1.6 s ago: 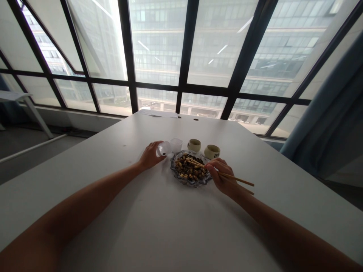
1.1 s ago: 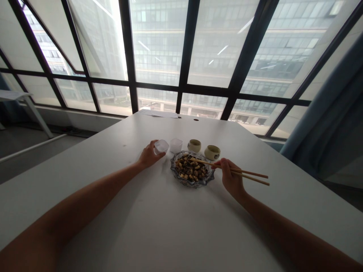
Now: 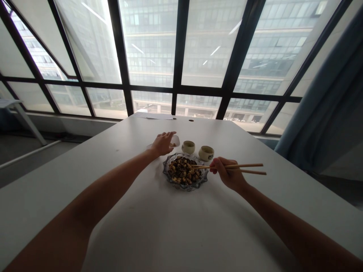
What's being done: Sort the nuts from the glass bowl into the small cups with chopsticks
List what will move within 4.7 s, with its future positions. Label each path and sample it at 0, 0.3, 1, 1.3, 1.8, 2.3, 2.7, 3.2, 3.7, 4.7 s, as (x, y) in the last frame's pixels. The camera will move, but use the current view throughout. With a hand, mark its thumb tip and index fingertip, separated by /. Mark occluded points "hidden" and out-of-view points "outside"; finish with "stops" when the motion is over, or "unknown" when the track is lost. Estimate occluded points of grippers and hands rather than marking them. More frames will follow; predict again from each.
pair of wooden chopsticks: (228, 168) (229, 167) (200, 144) (220, 147) (226, 161) (224, 164) (224, 164) (222, 165) (226, 170) (231, 163)
small translucent plastic cup: (151, 147) (151, 147) (151, 147) (151, 147) (153, 150) (155, 151) (156, 155) (156, 155) (154, 152) (154, 149)
left hand: (172, 148)/(175, 133) (171, 148)/(178, 135) (174, 153)/(174, 136) (175, 151)/(173, 137) (158, 155)/(149, 144) (158, 158)/(152, 150) (156, 160)/(157, 148) (157, 160)/(157, 148) (157, 156)/(149, 146) (188, 147)/(193, 135)
right hand: (214, 159)/(211, 169) (215, 158)/(212, 168) (193, 137)/(191, 145) (211, 137)/(205, 148) (216, 151)/(211, 160) (214, 155)/(209, 162) (222, 154)/(213, 162) (220, 154)/(212, 163) (218, 158)/(210, 166) (229, 152)/(217, 161)

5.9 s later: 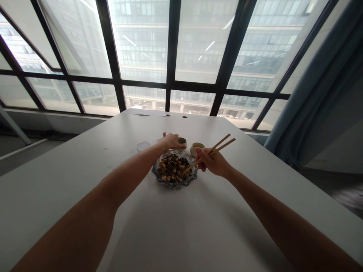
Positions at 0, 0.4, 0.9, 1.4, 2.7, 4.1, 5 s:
pair of wooden chopsticks: (210, 153) (221, 149) (221, 149) (208, 160) (212, 160) (208, 161) (226, 148)
left hand: (186, 148)/(179, 139) (161, 140)/(160, 136) (149, 151)/(140, 140) (149, 154)/(142, 143) (149, 156)/(144, 144) (168, 147)/(161, 133) (172, 145)/(164, 132)
right hand: (197, 147)/(198, 162) (210, 139)/(206, 153) (208, 139)/(205, 153) (210, 147)/(202, 159) (204, 150)/(203, 158) (202, 153)/(202, 160) (221, 138)/(218, 147)

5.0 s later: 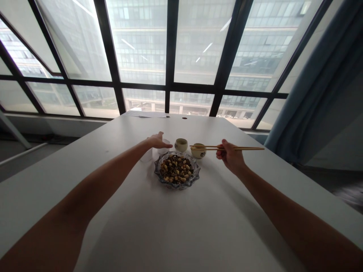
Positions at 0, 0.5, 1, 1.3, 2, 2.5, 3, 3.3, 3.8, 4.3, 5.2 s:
pair of wooden chopsticks: (227, 148) (246, 143) (237, 146) (246, 143) (222, 153) (219, 154) (220, 157) (212, 160) (211, 161) stops
small tan nut: (193, 147) (209, 144) (203, 145) hidden hidden hidden hidden hidden hidden hidden hidden
left hand: (173, 147)/(165, 134) (202, 159)/(201, 144) (200, 156)/(201, 141) (203, 158)/(198, 144) (173, 156)/(173, 145) (165, 144)/(165, 140) (153, 151)/(145, 140) (154, 155)/(144, 141) (155, 156)/(147, 145) stops
right hand: (222, 138)/(219, 147) (239, 134)/(235, 142) (225, 140)/(223, 147) (236, 131)/(229, 144) (205, 148)/(207, 159) (205, 148)/(205, 157) (208, 148)/(206, 157) (208, 150)/(206, 159) (208, 149)/(205, 160) (208, 148)/(205, 161) (204, 154)/(202, 163)

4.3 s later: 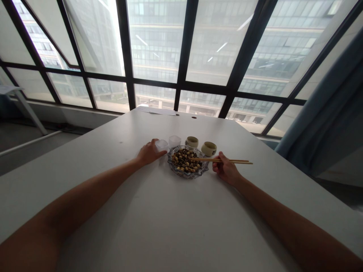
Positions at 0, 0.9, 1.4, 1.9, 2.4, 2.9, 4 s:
left hand: (166, 152)/(158, 141) (165, 151)/(158, 140) (165, 152)/(158, 140) (165, 152)/(158, 140) (161, 151)/(163, 139) (163, 148)/(154, 137) (174, 142)/(178, 130)

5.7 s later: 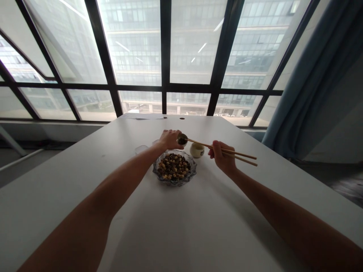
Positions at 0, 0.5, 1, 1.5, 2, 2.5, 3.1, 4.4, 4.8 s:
pair of wooden chopsticks: (221, 150) (215, 139) (210, 152) (209, 157) (219, 166) (220, 168) (220, 166) (218, 169) (218, 170)
left hand: (184, 148)/(181, 134) (186, 150)/(180, 140) (180, 144)/(174, 135) (145, 154)/(133, 144) (148, 158)/(142, 152) (145, 162)/(139, 156) (146, 160)/(140, 156) (147, 160)/(139, 149) (147, 160)/(140, 149)
right hand: (212, 141)/(209, 154) (203, 131)/(200, 140) (198, 145)/(196, 155) (200, 149)/(196, 158) (215, 156)/(208, 165) (215, 160)/(207, 169) (217, 157)/(208, 164) (213, 158)/(205, 165) (212, 160)/(203, 166)

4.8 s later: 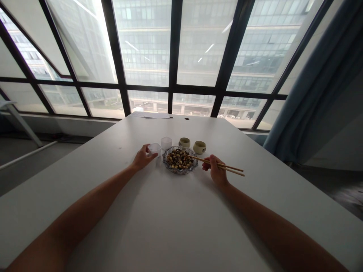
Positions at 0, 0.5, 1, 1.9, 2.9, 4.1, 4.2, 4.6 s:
pair of wooden chopsticks: (217, 164) (211, 159) (209, 155) (210, 159) (209, 158) (213, 158) stops
right hand: (212, 155)/(205, 161) (201, 153)/(201, 161) (195, 151)/(199, 157) (200, 152)/(199, 160) (207, 147)/(205, 157) (210, 149)/(205, 157) stops

